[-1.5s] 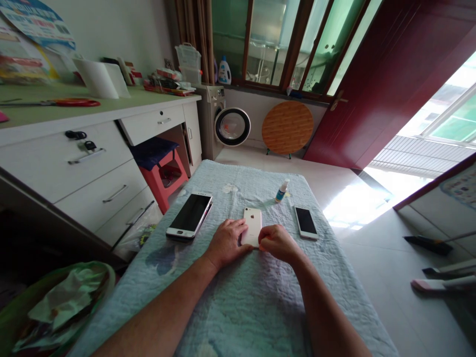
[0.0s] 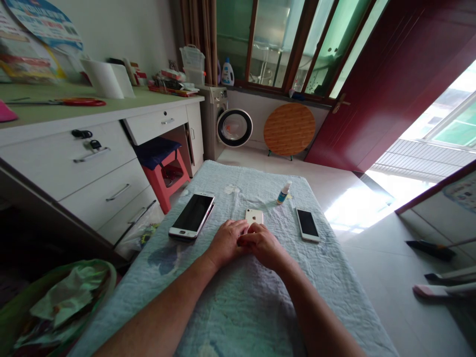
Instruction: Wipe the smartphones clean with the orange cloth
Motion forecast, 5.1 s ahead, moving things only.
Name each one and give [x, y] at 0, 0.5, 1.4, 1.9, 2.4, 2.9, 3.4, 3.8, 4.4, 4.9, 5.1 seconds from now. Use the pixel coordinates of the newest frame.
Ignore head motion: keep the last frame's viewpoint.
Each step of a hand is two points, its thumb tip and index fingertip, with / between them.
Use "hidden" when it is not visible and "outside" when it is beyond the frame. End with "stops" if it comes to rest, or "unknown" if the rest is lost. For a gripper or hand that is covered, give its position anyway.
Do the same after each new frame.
orange cloth: [242, 243] [254, 227] [255, 247] [254, 246] [247, 238] [256, 231] [256, 231] [250, 239] [255, 227] [258, 239] [258, 241]
right hand: [246, 243]/[237, 244] [256, 229]/[252, 231] [260, 246]/[254, 250] [257, 244]/[254, 249] [251, 236]/[247, 240] [261, 231]/[257, 233] [259, 232]/[256, 235] [254, 239]/[251, 243] [258, 227]/[256, 233] [259, 240]/[258, 242] [260, 242]/[258, 242]

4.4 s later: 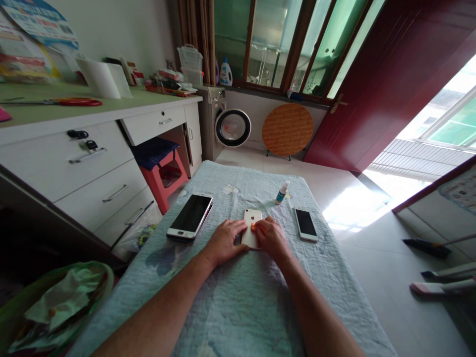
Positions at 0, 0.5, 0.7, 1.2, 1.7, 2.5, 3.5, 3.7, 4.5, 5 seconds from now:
orange cloth: [254, 227] [256, 239] [256, 241] [258, 225] [256, 222] [249, 225] [256, 218] [254, 218] [260, 215] [252, 213]
right hand: [256, 227]/[254, 233] [258, 240]/[257, 242] [259, 242]/[256, 242] [260, 224]/[257, 224] [257, 220]/[256, 226] [250, 223]/[249, 228] [259, 217]/[257, 220] [256, 219]/[253, 222] [263, 216]/[260, 213] [254, 217]/[250, 220]

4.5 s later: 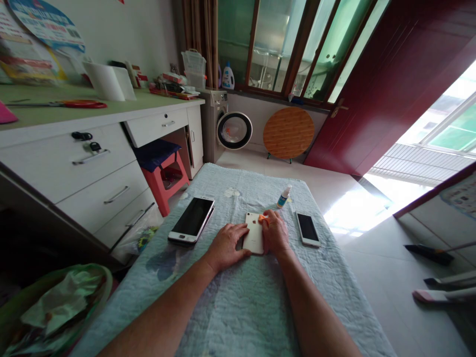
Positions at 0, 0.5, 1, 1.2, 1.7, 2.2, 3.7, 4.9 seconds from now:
orange cloth: [262, 219] [254, 217] [252, 217] [259, 215] [254, 215] [248, 217] [245, 220] [259, 220]
right hand: [265, 220]/[262, 217] [255, 221]/[252, 224] [255, 220]/[250, 222] [261, 217]/[257, 218] [256, 219]/[251, 219] [249, 221]/[245, 221] [250, 224]/[242, 223] [261, 222]/[257, 224]

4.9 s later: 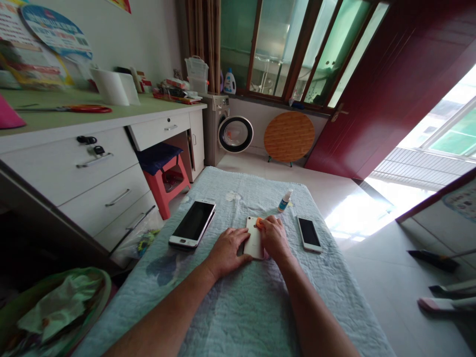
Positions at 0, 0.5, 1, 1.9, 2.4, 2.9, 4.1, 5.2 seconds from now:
orange cloth: [260, 224] [260, 244] [264, 261] [251, 239] [249, 242] [248, 246] [263, 243] [271, 245]
right hand: [262, 226]/[258, 228] [263, 245]/[259, 248] [267, 257]/[264, 264] [253, 241]/[249, 246] [253, 243]/[247, 247] [252, 249]/[245, 250] [266, 243]/[262, 248] [266, 235]/[264, 234]

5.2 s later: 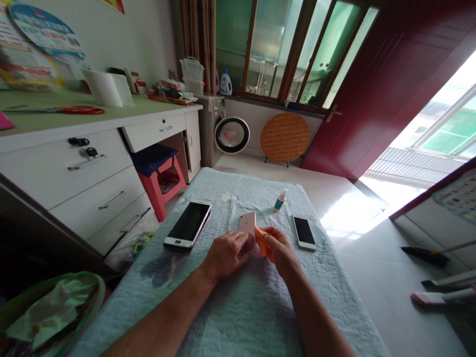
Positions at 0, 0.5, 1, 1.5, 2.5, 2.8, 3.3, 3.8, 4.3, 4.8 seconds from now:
orange cloth: [263, 243] [264, 241] [269, 241] [274, 240] [287, 245] stops
small white and gold iPhone: [247, 231] [243, 227] [238, 225] [247, 233] [259, 228] [261, 225] [295, 219] [311, 230] [307, 231] [305, 231]
left hand: [249, 254]/[252, 238] [240, 244]/[246, 235] [237, 238]/[237, 238] [244, 241]/[243, 236] [262, 250]/[256, 242] [263, 250]/[260, 240] [261, 259]/[262, 242] [259, 259]/[261, 245] [260, 260]/[262, 250] [260, 260]/[262, 252]
right hand: [261, 234]/[259, 233] [262, 234]/[261, 233] [269, 240]/[267, 244] [267, 238]/[265, 241] [253, 239]/[263, 227] [254, 239]/[269, 222] [289, 226]/[304, 216] [305, 230]/[318, 228] [300, 231]/[313, 230] [298, 235]/[313, 230]

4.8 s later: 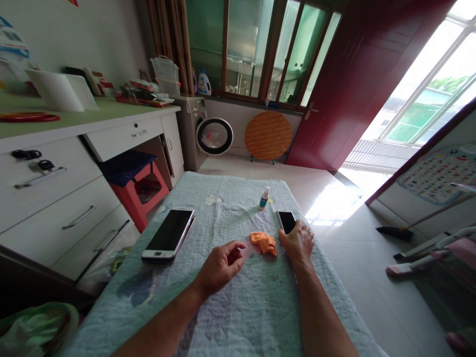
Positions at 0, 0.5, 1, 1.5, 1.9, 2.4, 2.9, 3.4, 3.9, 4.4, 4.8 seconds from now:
orange cloth: [263, 243] [263, 243] [254, 238] [254, 238] [254, 236] [256, 237] [252, 242] [240, 231] [234, 237] [226, 252] [236, 228]
large white smartphone: [169, 232] [169, 232] [170, 230] [173, 229] [173, 230] [211, 233] [225, 243] [234, 252] [237, 247] [237, 245] [240, 244]
left hand: [246, 259]/[248, 252] [232, 245]/[236, 237] [195, 225]/[186, 210] [184, 231]/[169, 217] [184, 228]/[165, 213] [217, 238]/[207, 216] [230, 249]/[222, 229] [231, 280]/[234, 231] [240, 272]/[234, 229] [240, 268]/[233, 241] [237, 267]/[235, 242]
right hand: [283, 229]/[296, 223] [282, 226]/[291, 217] [263, 243]/[260, 241] [262, 241]/[260, 240] [259, 239]/[259, 239] [258, 227]/[256, 235] [252, 233]/[254, 230] [243, 236]/[242, 232] [240, 241]/[236, 246] [239, 256]/[233, 261] [243, 230]/[239, 231]

